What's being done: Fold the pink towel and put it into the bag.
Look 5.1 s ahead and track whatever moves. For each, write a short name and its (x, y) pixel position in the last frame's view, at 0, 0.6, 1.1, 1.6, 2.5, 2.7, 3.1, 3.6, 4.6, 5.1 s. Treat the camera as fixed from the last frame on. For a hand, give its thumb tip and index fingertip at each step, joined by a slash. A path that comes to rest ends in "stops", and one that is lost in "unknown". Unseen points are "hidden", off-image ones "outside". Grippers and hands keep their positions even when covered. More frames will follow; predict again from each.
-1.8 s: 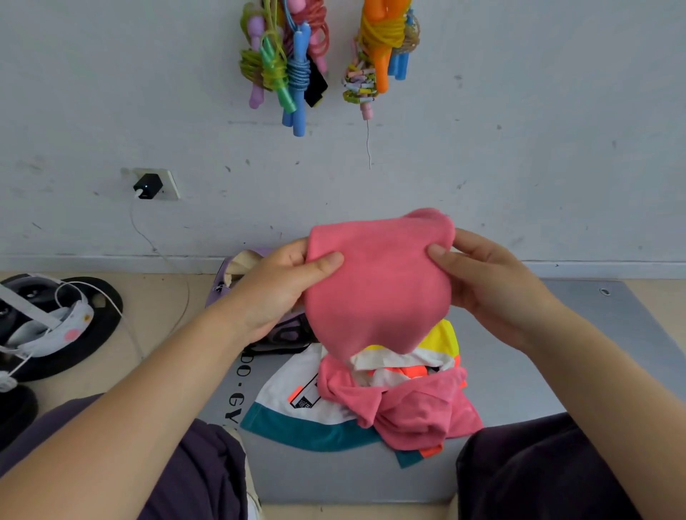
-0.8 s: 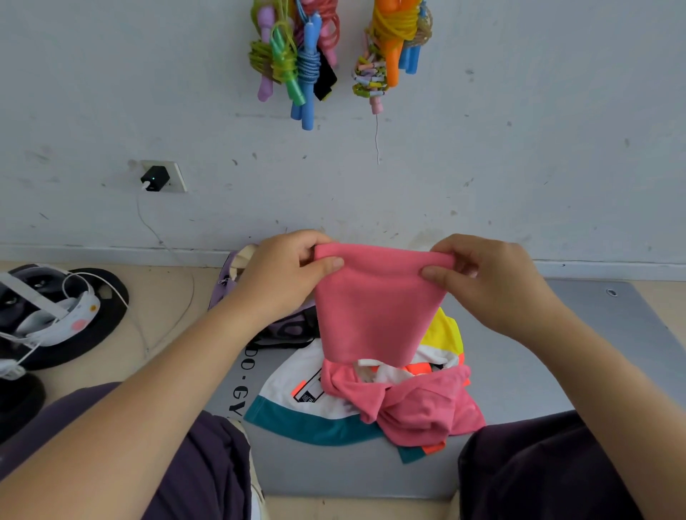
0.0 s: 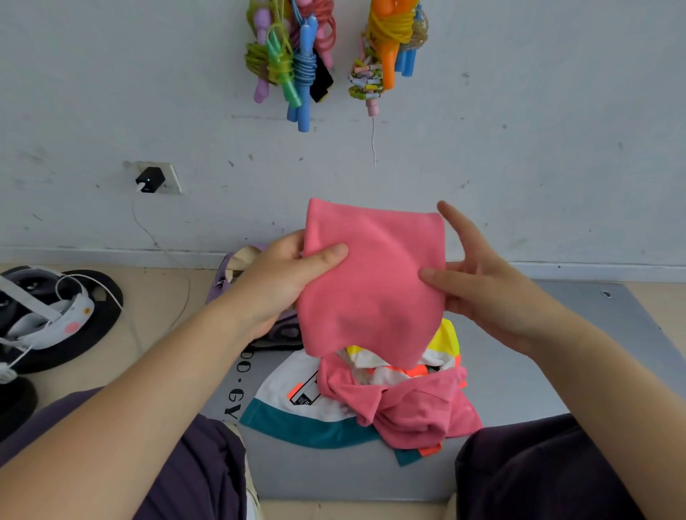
pink towel: (373, 279) (378, 284) (346, 224) (288, 254) (309, 298) (307, 299) (305, 290) (305, 290) hidden hidden
pink towel: (407, 406) (407, 406) (407, 406) (407, 406) (407, 406) (407, 406) (407, 406) (401, 433) (340, 310) (341, 342)
purple duffel bag: (268, 313) (268, 313) (268, 313) (268, 313) (252, 270) (249, 266) (251, 257) (249, 286) stops
left hand: (346, 247)/(348, 243) (345, 261)/(337, 258) (354, 194)/(365, 231) (276, 250)/(274, 245) (277, 309)/(271, 298) (277, 310)/(272, 300) (297, 304)/(295, 306) (349, 360)/(354, 350) (349, 262)/(345, 268) (364, 286)/(367, 277)
right hand: (421, 272)/(435, 202) (420, 269)/(413, 270) (343, 262)/(360, 241) (287, 245)/(286, 245) (306, 287)/(315, 289) (299, 285)/(315, 285) (322, 304)/(319, 304) (346, 365)/(349, 369) (365, 216)/(380, 245) (361, 330)/(377, 299)

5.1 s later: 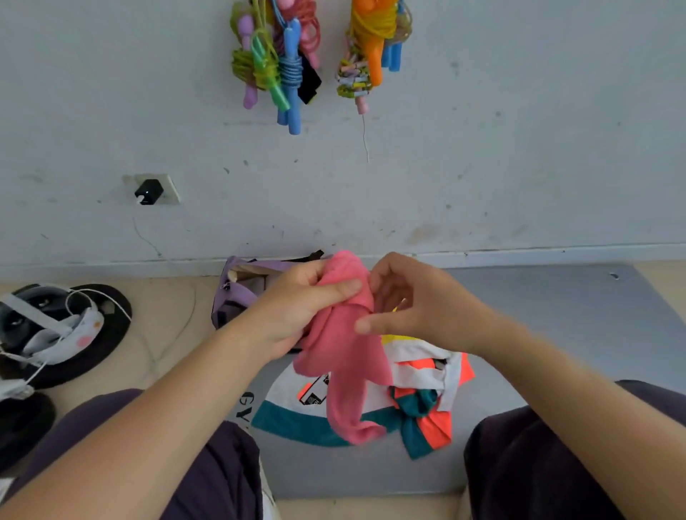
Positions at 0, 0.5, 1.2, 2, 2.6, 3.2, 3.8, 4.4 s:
pink towel: (345, 341) (332, 323) (364, 363) (360, 335) (353, 343) (360, 335) (358, 342) (350, 375)
left hand: (358, 286)/(362, 276) (365, 272)/(364, 271) (365, 268)/(366, 279) (299, 232)/(303, 245) (301, 229)/(297, 257) (307, 229)/(311, 242) (324, 238)/(321, 249) (351, 292)/(347, 269)
right hand: (357, 330)/(373, 298) (379, 293)/(380, 295) (373, 297)/(371, 314) (389, 285)/(392, 303) (383, 296)/(387, 311) (382, 293)/(379, 306) (383, 290)/(384, 300) (394, 281)/(399, 288)

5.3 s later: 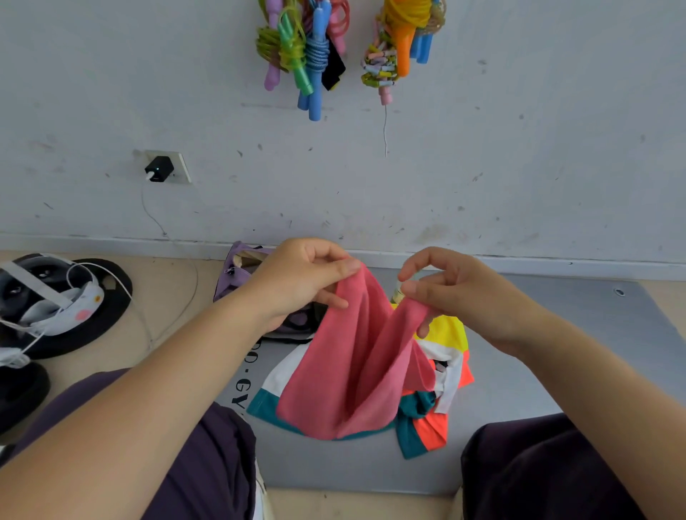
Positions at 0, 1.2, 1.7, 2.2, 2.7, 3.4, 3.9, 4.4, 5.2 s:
pink towel: (354, 359) (390, 363) (392, 357) (382, 385) (392, 332) (383, 317) (387, 317) (383, 302) (358, 336)
left hand: (358, 267)/(357, 271) (385, 274)/(401, 276) (401, 285)/(415, 282) (391, 290)/(403, 293) (339, 244)/(343, 252) (319, 262)/(318, 261) (329, 273)/(322, 275) (298, 250)/(279, 263) (370, 277)/(374, 274)
right hand: (403, 289)/(403, 284) (389, 284)/(394, 281) (390, 290)/(406, 273) (394, 312)/(386, 293) (418, 290)/(421, 300) (464, 275)/(457, 272) (475, 260)/(467, 258) (475, 250)/(474, 256) (389, 309)/(378, 297)

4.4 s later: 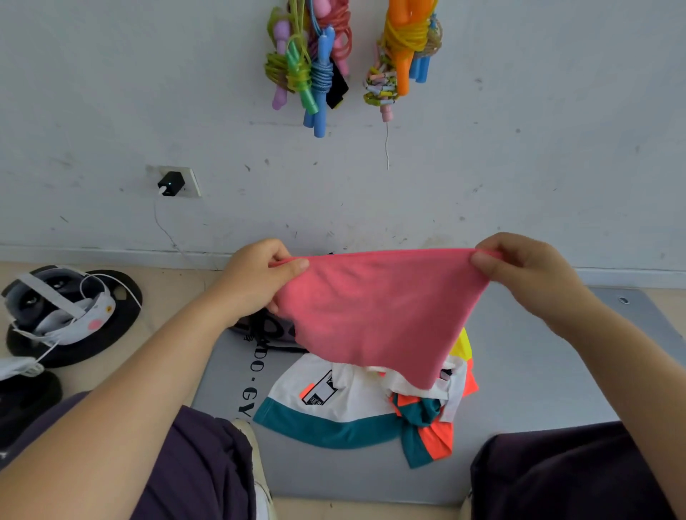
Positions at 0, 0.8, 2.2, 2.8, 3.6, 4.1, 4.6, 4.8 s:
pink towel: (386, 309) (362, 341) (393, 306) (391, 327) (393, 331) (391, 316) (387, 294) (388, 319)
left hand: (305, 260)/(287, 272) (373, 285)/(377, 282) (342, 275)/(345, 276) (366, 241)/(388, 260) (355, 253)/(361, 238) (355, 265)/(357, 241) (347, 270)/(347, 255) (349, 275)/(349, 271)
right hand: (473, 259)/(472, 265) (391, 315)/(381, 304) (436, 284)/(431, 271) (454, 231)/(456, 249) (439, 247)/(433, 242) (431, 266)/(432, 254) (427, 281)/(428, 261) (429, 281)/(429, 271)

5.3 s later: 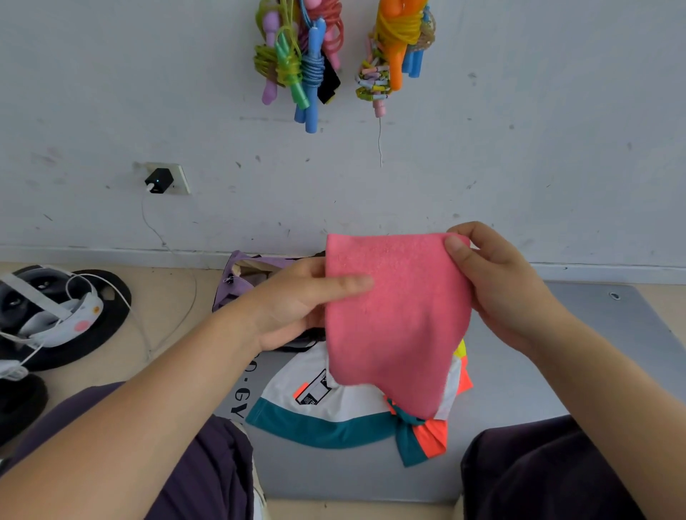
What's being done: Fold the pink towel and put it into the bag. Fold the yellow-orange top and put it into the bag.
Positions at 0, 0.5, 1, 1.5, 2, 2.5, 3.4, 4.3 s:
pink towel: (397, 316) (384, 306) (383, 303) (335, 242) (342, 270) (329, 290) (325, 273) (319, 291)
purple duffel bag: (263, 284) (263, 284) (263, 284) (263, 284) (263, 284) (265, 269) (274, 273) (281, 284)
left hand: (370, 277)/(381, 273) (338, 240)/(325, 227) (349, 254)/(346, 262) (344, 223)/(360, 230) (285, 275)/(280, 265) (297, 319)/(292, 303) (291, 303)/(288, 298) (290, 303)/(287, 298)
right hand: (447, 236)/(442, 251) (429, 255)/(419, 231) (422, 270)/(419, 284) (350, 264)/(364, 253) (338, 253)/(344, 254) (330, 277)/(332, 272) (327, 269)/(330, 266) (303, 294)/(313, 276)

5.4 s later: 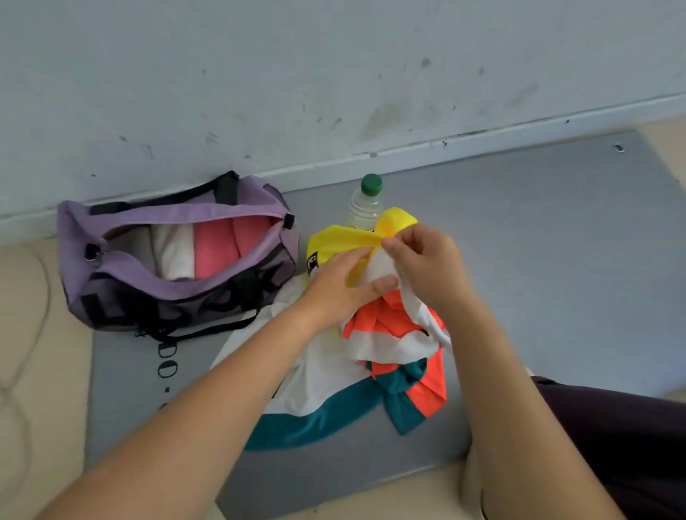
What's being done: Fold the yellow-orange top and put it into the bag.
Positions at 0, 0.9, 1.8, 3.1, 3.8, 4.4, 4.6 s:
yellow-orange top: (370, 268) hidden hidden hidden hidden outside outside

